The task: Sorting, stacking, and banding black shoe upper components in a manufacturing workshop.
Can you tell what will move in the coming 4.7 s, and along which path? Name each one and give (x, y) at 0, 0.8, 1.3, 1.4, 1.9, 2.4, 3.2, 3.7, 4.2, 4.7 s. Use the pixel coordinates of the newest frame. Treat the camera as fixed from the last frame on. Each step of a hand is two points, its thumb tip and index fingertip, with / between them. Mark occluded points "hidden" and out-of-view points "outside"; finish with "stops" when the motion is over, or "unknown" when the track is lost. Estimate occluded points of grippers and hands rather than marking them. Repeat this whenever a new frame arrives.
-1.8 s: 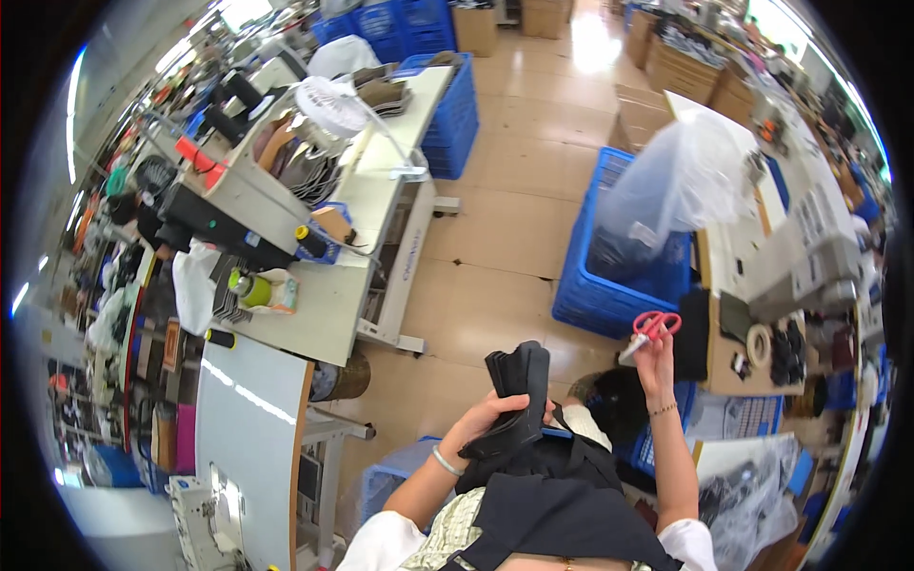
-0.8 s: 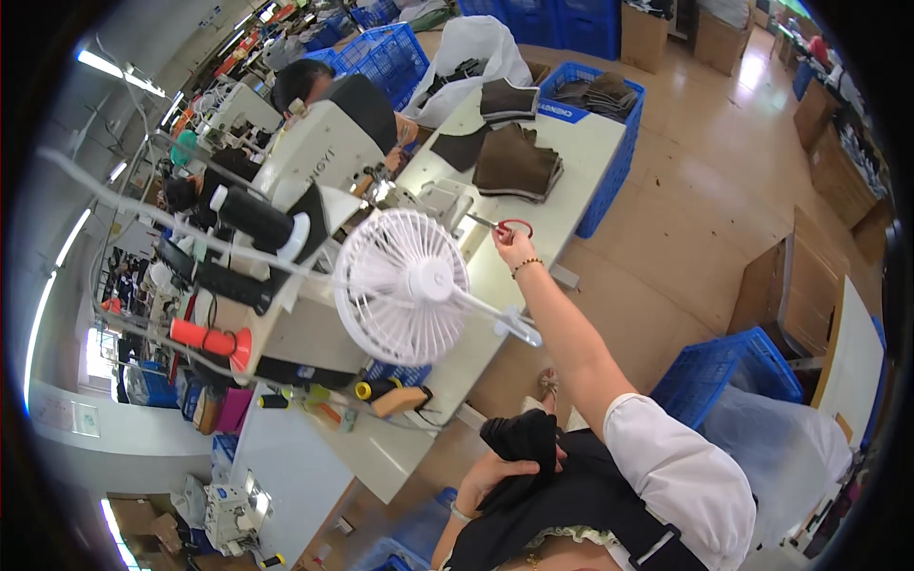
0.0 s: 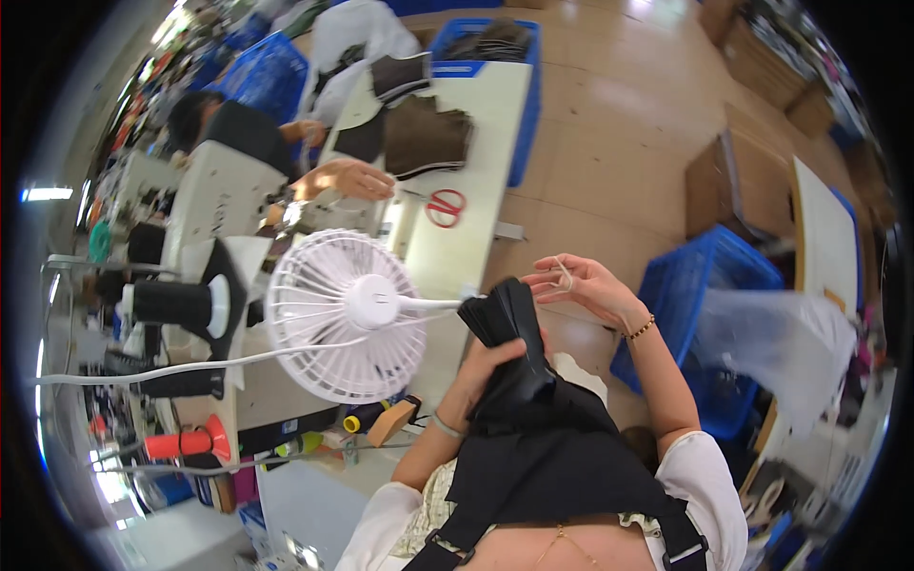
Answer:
thick stack of black shoe upper pieces: (511, 350) (639, 496) (636, 548) (635, 559) outside outside outside outside stops
rubber band: (563, 276) (694, 536) outside outside outside outside hidden hidden hidden hidden
left hand: (526, 346)/(535, 322) (646, 508)/(660, 487) (640, 556)/(646, 544) (640, 568)/(643, 556) outside outside outside outside stops
right hand: (552, 279)/(534, 266) (682, 526)/(683, 522) outside outside outside outside outside outside stops

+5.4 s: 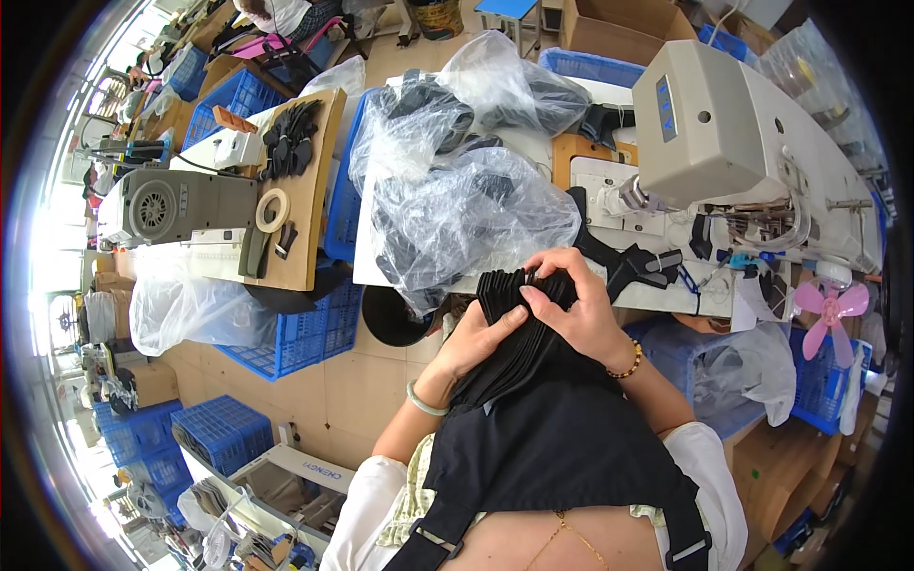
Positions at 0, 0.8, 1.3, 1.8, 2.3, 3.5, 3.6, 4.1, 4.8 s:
thick stack of black shoe upper pieces: (520, 328) (526, 329) (521, 333) (529, 336) (535, 336) (479, 296) (482, 284) (439, 285) (430, 281)
rubber band: hidden hidden hidden hidden hidden hidden hidden (534, 268) (515, 339)
left hand: (522, 306)/(528, 291) (519, 311)/(530, 294) (512, 315)/(530, 295) (522, 319)/(530, 301) (531, 321)/(537, 306) (447, 172)/(421, 146) (446, 191)/(429, 147) (443, 310)/(477, 288) (431, 282)/(464, 268)
right hand: (528, 296)/(541, 271) (523, 305)/(537, 278) (528, 303)/(516, 280) (521, 311)/(535, 283) (521, 310)/(536, 282) (483, 269)/(498, 256) (475, 267)/(494, 248) (535, 278)/(539, 271) (524, 361)/(526, 357)

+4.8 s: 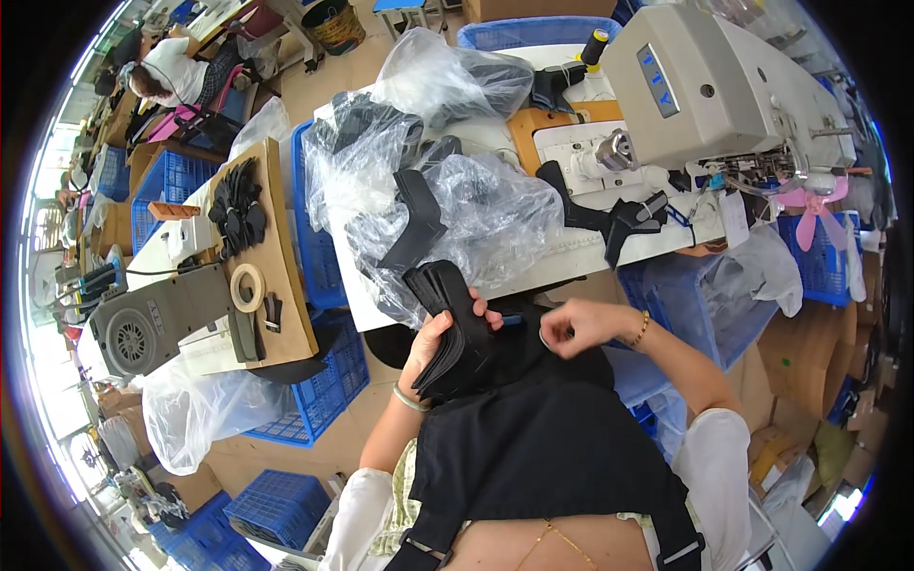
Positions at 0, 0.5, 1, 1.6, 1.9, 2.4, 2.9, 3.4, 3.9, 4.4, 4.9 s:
thick stack of black shoe upper pieces: (457, 323) (488, 316) (480, 295) (547, 302) (530, 307) (489, 276) (534, 138) (591, 109) stops
thin stack of black shoe upper pieces: (420, 221) (420, 221) (420, 221) (420, 221) (420, 221) (420, 221) (420, 221) (421, 206) (353, 253) (330, 237) (347, 210)
rubber band: (546, 337) (534, 285) (497, 303) (555, 303) (530, 304) (484, 258) (539, 112) (609, 97) stops
clear plastic bag of black pieces: (464, 226) (464, 226) (464, 226) (464, 226) (464, 226) (464, 226) (464, 226) (464, 226) (464, 226) (451, 249) (431, 232)
left hand: (450, 317)/(474, 287) (519, 327)/(521, 295) (510, 284)/(498, 260) (529, 309)/(543, 269) (518, 306)/(522, 272) (516, 268)/(503, 230) (439, 235)/(440, 206) (448, 229)/(414, 221) (393, 262)/(368, 263) (348, 229)/(340, 218) (371, 202)/(363, 204)
right hand: (558, 352)/(558, 347) (545, 302)/(521, 242) (563, 341)/(550, 358) (536, 329)/(533, 234) (514, 342)/(507, 261) (556, 208)/(528, 223) (545, 170)/(531, 172) (538, 156)/(555, 134) (506, 222)/(497, 182) (493, 285)/(488, 275) (439, 183)/(421, 173)

